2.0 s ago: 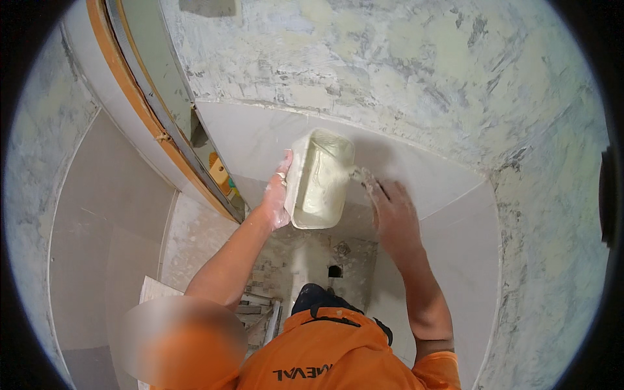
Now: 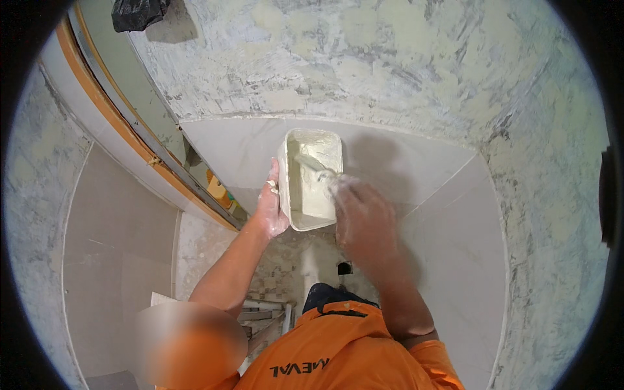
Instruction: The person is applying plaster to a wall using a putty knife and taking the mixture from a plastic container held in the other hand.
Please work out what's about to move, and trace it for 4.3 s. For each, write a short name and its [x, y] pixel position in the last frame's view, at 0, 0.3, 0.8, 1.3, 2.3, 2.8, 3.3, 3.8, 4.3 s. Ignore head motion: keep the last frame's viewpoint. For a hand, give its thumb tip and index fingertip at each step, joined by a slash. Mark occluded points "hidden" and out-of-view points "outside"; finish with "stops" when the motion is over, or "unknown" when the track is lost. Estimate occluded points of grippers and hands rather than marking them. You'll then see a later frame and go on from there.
white rectangular plastic container: [311, 179] [298, 175] [301, 183] [281, 179] [302, 162] [307, 161] [265, 160] [264, 166] [268, 166]
putty knife with black and red handle: [326, 175] [317, 171] [309, 170] [282, 223] [310, 204] [323, 172] [281, 169] [281, 161] [282, 151]
left hand: [272, 160]/[306, 165] [261, 161]/[295, 165] [269, 164]/[299, 169] [245, 173]/[273, 169] [273, 150]/[297, 150] [276, 150]/[298, 150] [237, 153]/[263, 153] [230, 156]/[256, 155] [232, 156]/[261, 155]
right hand: [340, 207]/[339, 189] [338, 203]/[330, 178] [323, 206]/[320, 176] [306, 252]/[294, 230] [320, 217]/[316, 209] [337, 183]/[329, 178] [294, 191]/[297, 173] [297, 188]/[299, 163] [300, 186]/[302, 170]

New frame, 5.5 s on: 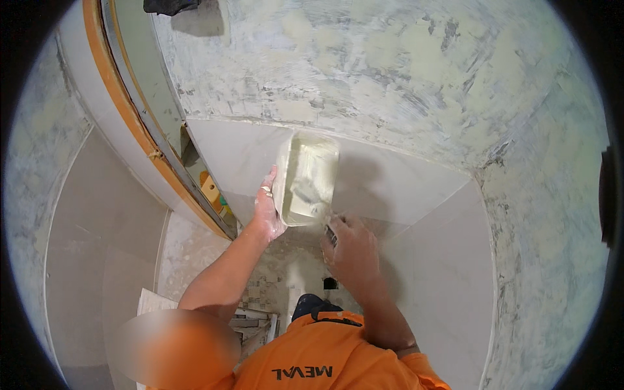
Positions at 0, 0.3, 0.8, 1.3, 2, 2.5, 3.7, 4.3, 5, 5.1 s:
white rectangular plastic container: [307, 178] [293, 171] [285, 169] [312, 146] [311, 166] [286, 170] outside [265, 16] [281, 17] [270, 14]
putty knife with black and red handle: [318, 208] [326, 189] [301, 211] [327, 189] [368, 126] [321, 198] hidden outside [351, 22] [343, 15]
left hand: [275, 167]/[299, 170] [260, 164]/[288, 164] [256, 158]/[277, 159] [277, 139]/[301, 141] [273, 158]/[307, 158] [247, 166]/[287, 166] outside [233, 22]/[256, 21] [259, 18]/[272, 17] [249, 16]/[262, 14]
right hand: [329, 235]/[331, 222] [334, 217]/[339, 205] [311, 222]/[309, 222] [343, 213]/[340, 212] [396, 171]/[397, 145] [339, 226]/[340, 208] unknown

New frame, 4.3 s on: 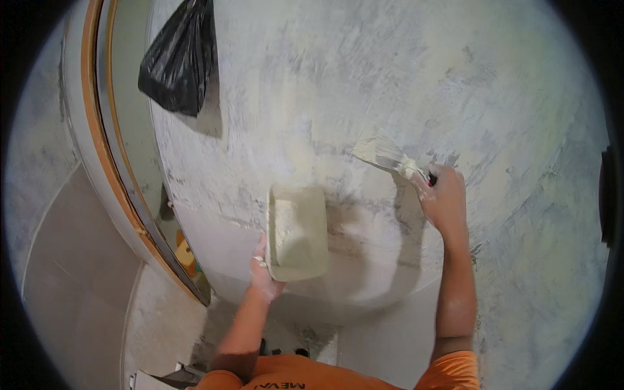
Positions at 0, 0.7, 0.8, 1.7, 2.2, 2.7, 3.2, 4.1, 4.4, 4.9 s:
white rectangular plastic container: [297, 232] [312, 224] [301, 222] [179, 229] [198, 220] [215, 222] [287, 237] [461, 305] [471, 312] [490, 325]
putty knife with black and red handle: [400, 164] [376, 226] [372, 225] [261, 235] [252, 184] [257, 207] [349, 249] [461, 346] [483, 342] [486, 344]
left hand: [262, 235]/[285, 229] [290, 233]/[302, 221] [280, 232]/[292, 220] [152, 240]/[169, 226] [175, 229]/[189, 219] [195, 228]/[207, 220] [264, 238]/[275, 230] [455, 313]/[459, 301] [465, 323]/[469, 311] [485, 334]/[488, 323]
right hand: [414, 176]/[427, 187] [376, 241]/[377, 246] [374, 239]/[375, 244] [269, 256]/[266, 254] [252, 209]/[251, 206] [262, 230]/[262, 230] [355, 259]/[349, 263] [465, 352]/[458, 358] [485, 350]/[479, 351] [484, 357]/[483, 350]

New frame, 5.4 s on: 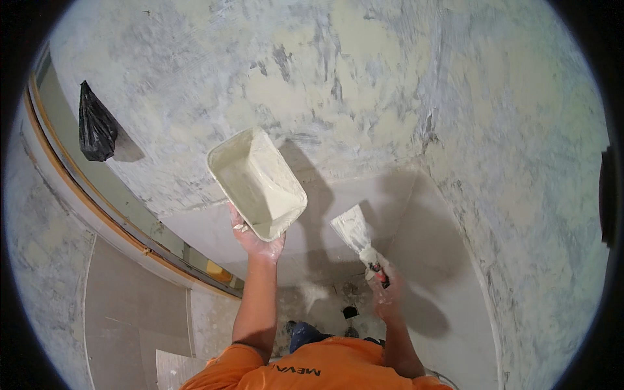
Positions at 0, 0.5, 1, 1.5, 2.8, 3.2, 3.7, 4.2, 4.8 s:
white rectangular plastic container: [257, 183] [292, 203] [318, 209] [326, 180] [160, 70] [150, 58] [143, 83] [176, 79] [197, 73]
putty knife with black and red handle: [364, 248] [353, 247] [347, 262] [461, 160] outside outside [224, 47] outside outside
left hand: [231, 203]/[250, 181] [262, 212]/[274, 197] [300, 211]/[303, 209] [269, 191]/[304, 176] [130, 90]/[152, 74] [125, 83]/[142, 65] [120, 105]/[136, 90] [152, 96]/[169, 84] [168, 89]/[188, 78]
right hand: [368, 277]/[375, 261] [363, 274]/[368, 254] [361, 277]/[353, 275] [483, 223]/[461, 208] outside [240, 6]/outside [219, 81]/[231, 56] [260, 15]/outside outside

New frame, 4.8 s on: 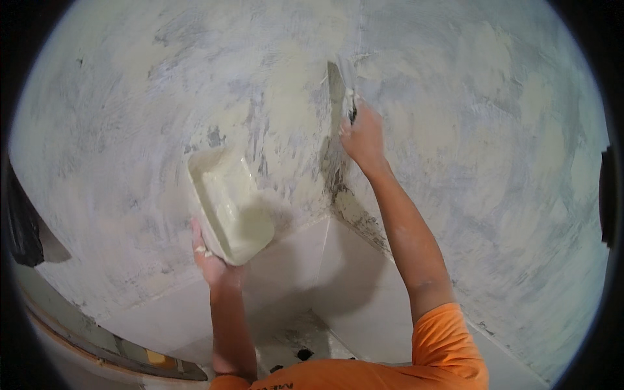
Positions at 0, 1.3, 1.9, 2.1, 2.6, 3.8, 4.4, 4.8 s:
white rectangular plastic container: [230, 204] [266, 202] [277, 203] [298, 209] [256, 226] [242, 227] [209, 236] [220, 259]
putty knife with black and red handle: [343, 96] [357, 166] [329, 190] [361, 184] [323, 178] [329, 165] [286, 229] [330, 140]
left hand: [191, 223]/[209, 206] [231, 224]/[246, 203] [249, 220]/[257, 204] [268, 222]/[277, 207] [232, 238]/[240, 224] [209, 240]/[222, 223] [175, 252]/[192, 235] [189, 276]/[203, 256]
right hand: [341, 125]/[349, 108] [362, 193]/[366, 168] [335, 218]/[336, 198] [366, 204]/[368, 193] [324, 203]/[327, 179] [337, 190]/[340, 161] [300, 252]/[300, 226] [332, 172]/[339, 149]

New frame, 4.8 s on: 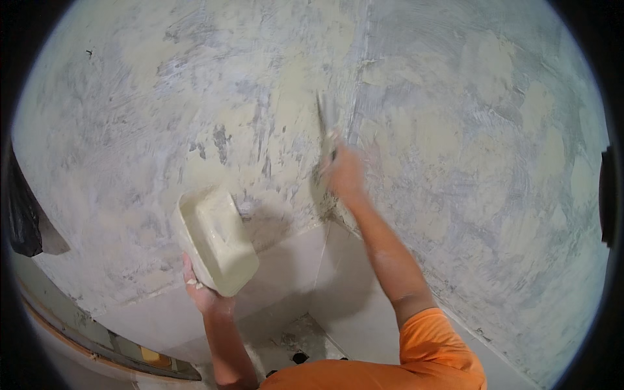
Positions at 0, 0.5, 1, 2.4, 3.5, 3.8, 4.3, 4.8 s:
white rectangular plastic container: [216, 240] [246, 236] [245, 242] [158, 332] [160, 329] [155, 336] [150, 343] [159, 346]
putty knife with black and red handle: [330, 132] [314, 217] [313, 220] [189, 332] [182, 346] [166, 338] [154, 350] [161, 351]
left hand: [185, 254]/[201, 236] [216, 242]/[231, 231] [222, 254]/[232, 241] [143, 343]/[147, 330] [147, 339]/[154, 330] [142, 348]/[149, 336] [138, 355]/[144, 343] [147, 356]/[153, 346]
right hand: [330, 162]/[338, 141] [319, 241]/[324, 226] [319, 240]/[322, 220] [200, 340]/[198, 333] [186, 345]/[190, 353] [178, 342]/[180, 347] [168, 357]/[163, 346] [177, 363]/[171, 355]

